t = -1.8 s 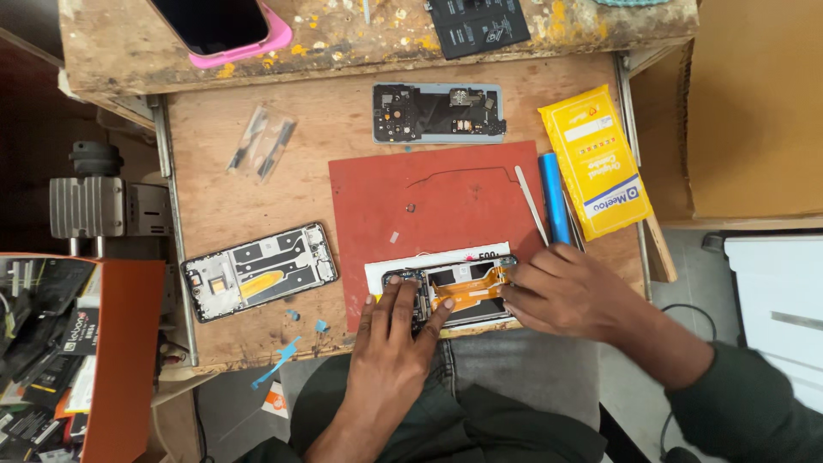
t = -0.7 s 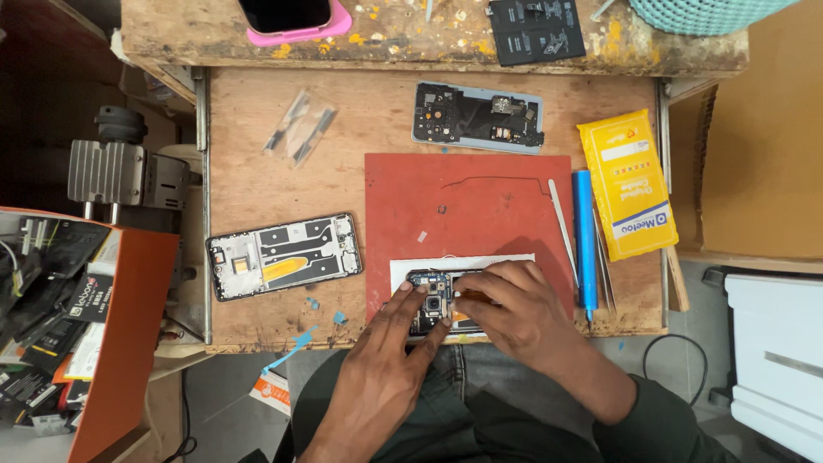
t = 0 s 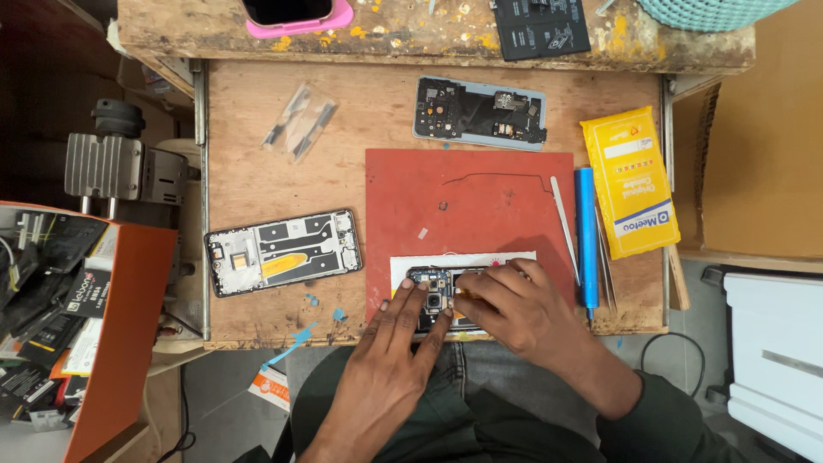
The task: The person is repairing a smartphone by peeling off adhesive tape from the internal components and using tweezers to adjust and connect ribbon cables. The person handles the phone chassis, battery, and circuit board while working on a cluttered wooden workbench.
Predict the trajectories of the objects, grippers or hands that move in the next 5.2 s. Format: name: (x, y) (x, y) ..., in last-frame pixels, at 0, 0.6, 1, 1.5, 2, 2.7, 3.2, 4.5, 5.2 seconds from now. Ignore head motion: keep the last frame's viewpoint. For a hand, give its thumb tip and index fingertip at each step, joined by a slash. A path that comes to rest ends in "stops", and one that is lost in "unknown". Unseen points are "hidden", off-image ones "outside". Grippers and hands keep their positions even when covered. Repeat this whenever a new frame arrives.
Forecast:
left hand: (420, 354)/(444, 307) (422, 353)/(442, 306) (441, 349)/(442, 305) (439, 352)/(438, 313) (425, 364)/(438, 311) (426, 359)/(440, 302) (435, 353)/(436, 307) (429, 360)/(431, 293) (427, 371)/(430, 297)
right hand: (470, 311)/(459, 300) (471, 314)/(461, 302) (487, 302)/(482, 291) (466, 321)/(455, 302) (475, 319)/(460, 302) (462, 302)/(452, 286) (463, 323)/(457, 303) (481, 337)/(473, 294) (475, 306)/(463, 283)

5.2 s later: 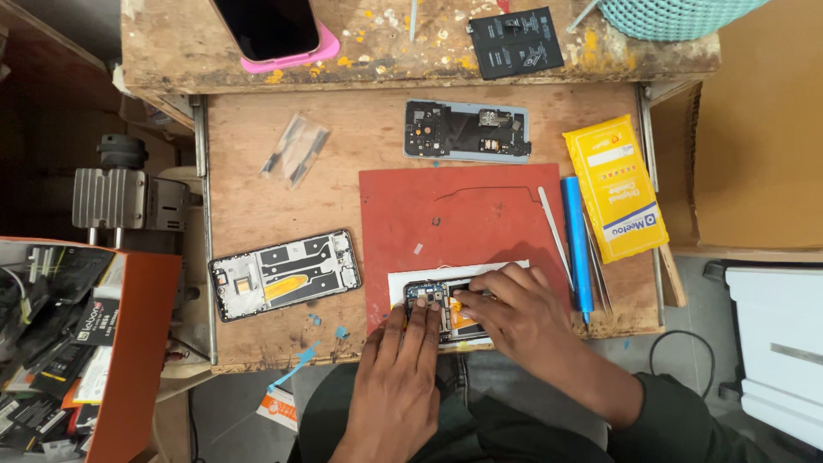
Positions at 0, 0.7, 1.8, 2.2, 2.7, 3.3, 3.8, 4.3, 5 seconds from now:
left hand: (428, 383)/(428, 310) (426, 375)/(430, 308) (450, 318)/(448, 300) (444, 325)/(451, 302) (462, 329)/(464, 309) (463, 315)/(464, 309) (468, 319)/(470, 307) (486, 312)/(481, 306) (486, 307)/(482, 304)
right hand: (472, 317)/(459, 295) (581, 287)/(584, 266) (508, 320)/(514, 280) stops

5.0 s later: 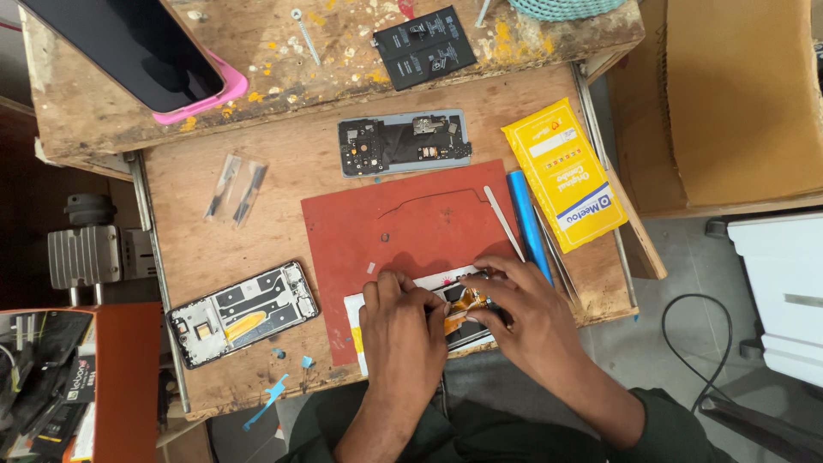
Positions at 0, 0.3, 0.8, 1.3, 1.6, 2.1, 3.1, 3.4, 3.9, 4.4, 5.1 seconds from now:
left hand: (443, 311)/(439, 309) (433, 313)/(436, 306) (403, 364)/(390, 329) (387, 380)/(407, 341) (386, 379)/(408, 338) (391, 376)/(408, 325) (398, 362)/(430, 304) (401, 359)/(436, 299) (405, 354)/(450, 295) (411, 348)/(463, 290) (406, 350)/(465, 287)
right hand: (474, 319)/(467, 279) (480, 323)/(459, 304) (451, 335)/(431, 315) (448, 340)/(428, 320) (447, 343)/(427, 320) (461, 334)/(437, 315) (476, 321)/(454, 305) (486, 309)/(474, 292) (496, 306)/(492, 282) (496, 306)/(489, 285) (506, 313)/(486, 291)

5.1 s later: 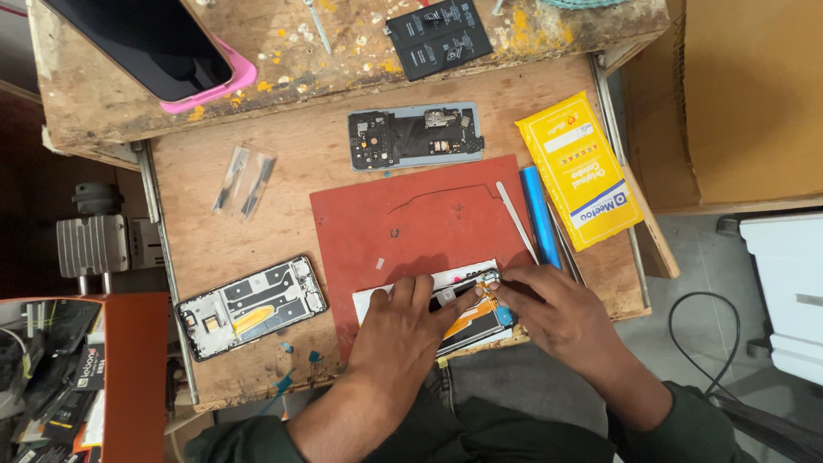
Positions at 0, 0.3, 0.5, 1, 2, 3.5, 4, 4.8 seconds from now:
left hand: (413, 345)/(474, 283) (418, 340)/(472, 277) (423, 344)/(472, 277) (430, 347)/(469, 280) (455, 377)/(469, 281) (444, 308)/(436, 313) (437, 304)/(435, 292) (408, 384)/(371, 305)
right hand: (516, 311)/(496, 288) (506, 312)/(494, 290) (504, 310)/(495, 290) (502, 309)/(495, 289) (497, 316)/(495, 283) (482, 288)/(484, 276) (477, 295)/(469, 278) (466, 289)/(466, 280)

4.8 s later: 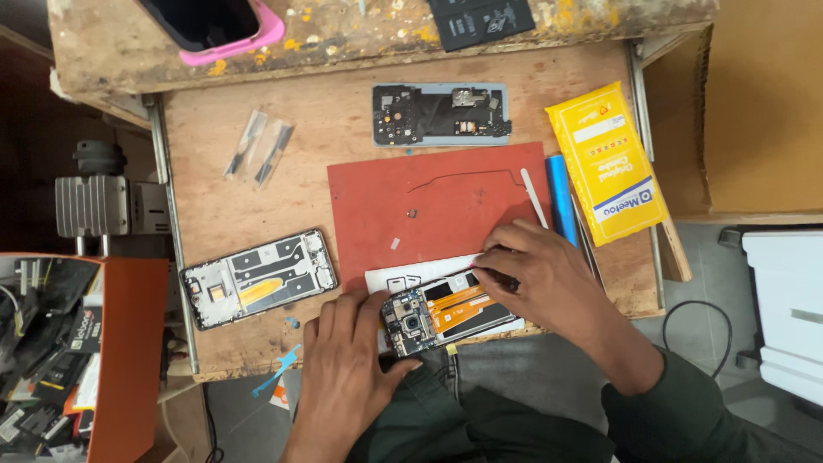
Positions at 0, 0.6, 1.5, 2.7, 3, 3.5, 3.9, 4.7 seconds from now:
opened smartphone with orange ribbon cables: (450, 310) (455, 317) (466, 315) (455, 309) stops
left hand: (414, 368)/(381, 286) (409, 365)/(387, 288) (421, 360)/(406, 281) (440, 300)/(437, 284) stops
right hand: (480, 276)/(480, 267) (477, 289)/(476, 276) (467, 287)/(462, 275) (454, 295)/(447, 278) stops

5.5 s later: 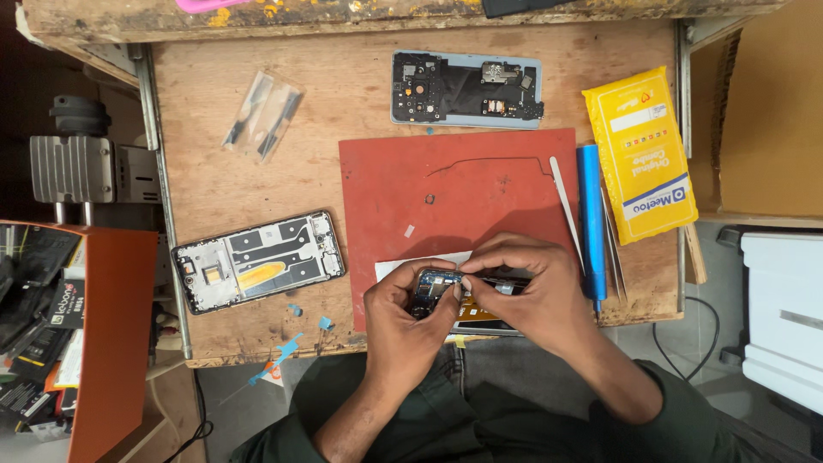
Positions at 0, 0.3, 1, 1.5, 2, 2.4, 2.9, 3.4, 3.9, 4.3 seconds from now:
opened smartphone with orange ribbon cables: (471, 301) (470, 301) (470, 298) (473, 297) (486, 290) (473, 299) stops
left hand: (459, 286)/(456, 273) (457, 286)/(456, 273) (452, 283)/(451, 271) (454, 284)/(448, 261) (476, 339)/(442, 228) (454, 326)/(429, 220) stops
right hand: (467, 285)/(461, 266) (468, 285)/(464, 267) (481, 281)/(473, 262) (477, 272)/(473, 255) (496, 267)/(491, 253) (486, 275)/(473, 261) (484, 276)/(473, 263) (473, 270)/(467, 254) (500, 286)/(490, 270) (523, 288)/(512, 278)

